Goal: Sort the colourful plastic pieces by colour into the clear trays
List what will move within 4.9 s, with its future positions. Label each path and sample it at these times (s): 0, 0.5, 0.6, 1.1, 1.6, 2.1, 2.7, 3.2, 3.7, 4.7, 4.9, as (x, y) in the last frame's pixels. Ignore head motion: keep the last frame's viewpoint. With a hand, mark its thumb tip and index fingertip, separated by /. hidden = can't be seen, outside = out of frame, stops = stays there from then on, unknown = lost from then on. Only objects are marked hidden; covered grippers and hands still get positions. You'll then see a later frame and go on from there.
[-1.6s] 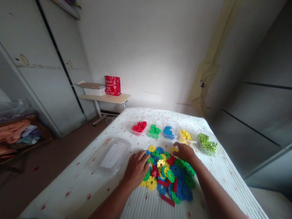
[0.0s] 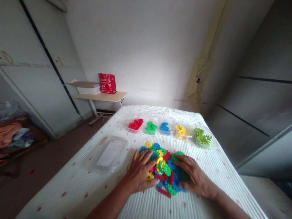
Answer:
small green plastic piece: hidden hidden hidden hidden (179, 151) (186, 155) (184, 159) (166, 130) hidden hidden hidden
left hand: (156, 183)/(158, 161) (152, 166)/(158, 156) (155, 171)/(161, 162) (154, 167)/(155, 154) (154, 167)/(156, 155) (153, 167)/(155, 155) (154, 167)/(156, 155) (154, 168)/(156, 155) (154, 171)/(159, 162) (157, 174)/(163, 165) (157, 173)/(161, 162)
right hand: (180, 184)/(175, 163) (174, 150)/(169, 147) (179, 145)/(175, 145) (176, 159)/(170, 152) (178, 153)/(176, 147) (185, 160)/(181, 152) (184, 164)/(181, 159) (163, 134)/(164, 128) (169, 143)/(167, 143) (175, 158)/(173, 155) (178, 156)/(177, 157)

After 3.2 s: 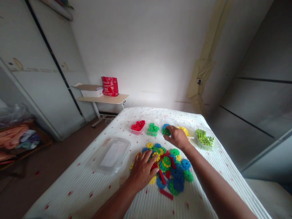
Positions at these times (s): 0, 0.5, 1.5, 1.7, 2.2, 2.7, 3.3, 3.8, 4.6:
red toothed square piece: hidden hidden (168, 150) (168, 150) (168, 150) (172, 142) (157, 160) (141, 133) hidden
left hand: (157, 168)/(158, 156) (157, 172)/(161, 162) (159, 175)/(165, 166) (159, 174)/(163, 163) (157, 169)/(161, 162) (155, 167)/(159, 161) (153, 163)/(155, 157) (137, 136)/(139, 136) (140, 148)/(142, 149)
right hand: (165, 135)/(165, 130) (171, 144)/(169, 144) (177, 159)/(175, 156) (180, 157)/(179, 158) (170, 155)/(169, 148) (176, 148)/(171, 138) (162, 162)/(159, 162) (167, 157)/(162, 153) (179, 148)/(176, 146)

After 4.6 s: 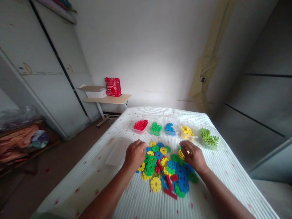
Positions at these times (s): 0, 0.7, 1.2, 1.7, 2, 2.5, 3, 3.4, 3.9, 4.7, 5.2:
red flat plastic piece: hidden (187, 160) (188, 158) (174, 150) (161, 155) (169, 148) (172, 149) (173, 147) (174, 147) (173, 147) (166, 151)
red toothed square piece: hidden (161, 163) (161, 163) (161, 163) (161, 163) (161, 163) (160, 156) (161, 156) (154, 150) (141, 124) hidden
left hand: (143, 147)/(146, 148) (155, 167)/(158, 159) (147, 159)/(151, 154) (152, 164)/(160, 158) (152, 163)/(156, 157) (152, 164)/(158, 162) (162, 160)/(163, 153) (163, 158)/(164, 152) (155, 155)/(157, 148) (137, 124)/(140, 123) (166, 154)/(168, 153)
right hand: (183, 147)/(179, 146) (190, 157)/(185, 153) (193, 159)/(188, 158) (177, 153)/(173, 151) (163, 157)/(162, 156) (170, 152)/(170, 151) (174, 152)/(176, 154) (174, 150)/(175, 153) (175, 149)/(176, 152) (175, 151)/(175, 153) (170, 154)/(168, 155)

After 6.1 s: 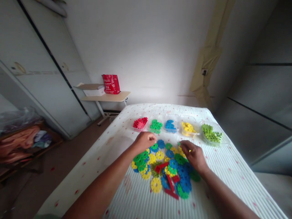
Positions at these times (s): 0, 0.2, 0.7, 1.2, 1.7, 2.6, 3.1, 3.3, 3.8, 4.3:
red notched plastic piece: (162, 167) (162, 167) (165, 165) (144, 121) (145, 120) hidden hidden hidden hidden hidden
bunch of red plastic bars: (172, 191) (172, 191) (172, 191) (172, 191) (172, 191) (176, 197) (176, 193) (176, 191) (175, 187) (160, 156)
left hand: (155, 139)/(154, 138) (158, 166)/(162, 163) (159, 165)/(161, 167) (146, 121)/(143, 118) (150, 122)/(147, 118) (172, 195)/(181, 185) (173, 193)/(179, 188) (173, 191)/(179, 190) (174, 193)/(179, 192) (161, 159)/(164, 157)

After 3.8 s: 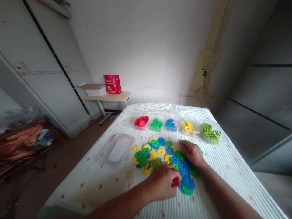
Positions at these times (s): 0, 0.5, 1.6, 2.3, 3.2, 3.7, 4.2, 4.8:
bunch of red plastic bars: (175, 182) (161, 153) hidden hidden hidden hidden hidden hidden
lime green toothed square piece: (157, 164) (157, 164) (157, 164) (156, 165) (214, 126) hidden hidden hidden
left hand: (174, 187)/(179, 186) (161, 156)/(165, 154) (143, 133)/(147, 133) (142, 156)/(149, 152) (143, 158)/(149, 154) (143, 158)/(149, 153) (149, 160)/(149, 149) (168, 172)/(169, 156)
right hand: (182, 145)/(178, 145) (182, 145)/(178, 145) (180, 146)/(178, 145) (157, 173)/(155, 165) (212, 128)/(212, 124) (207, 126)/(206, 122) (205, 151)/(202, 144) (184, 172)/(178, 160)

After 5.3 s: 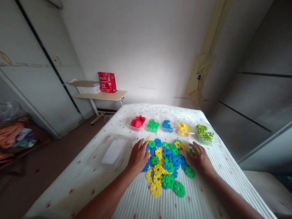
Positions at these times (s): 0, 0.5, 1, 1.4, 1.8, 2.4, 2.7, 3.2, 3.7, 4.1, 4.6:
bunch of green flower discs: (190, 172) (190, 172) (190, 172) (190, 170) (180, 186) (176, 181) (169, 181) (171, 181) (168, 183) (170, 181) (156, 122)
left hand: (148, 150)/(149, 142) (156, 147)/(158, 143) (148, 145)/(151, 145) (145, 143)/(148, 144) (146, 145)/(148, 148) stops
right hand: (188, 152)/(188, 145) (176, 147)/(174, 142) (191, 154)/(190, 154) (190, 174)/(189, 169) (184, 193)/(180, 183) (179, 189)/(173, 176) (175, 189)/(166, 173) (177, 189)/(171, 177) (173, 190)/(163, 175) (173, 188)/(167, 176) (153, 123)/(153, 118)

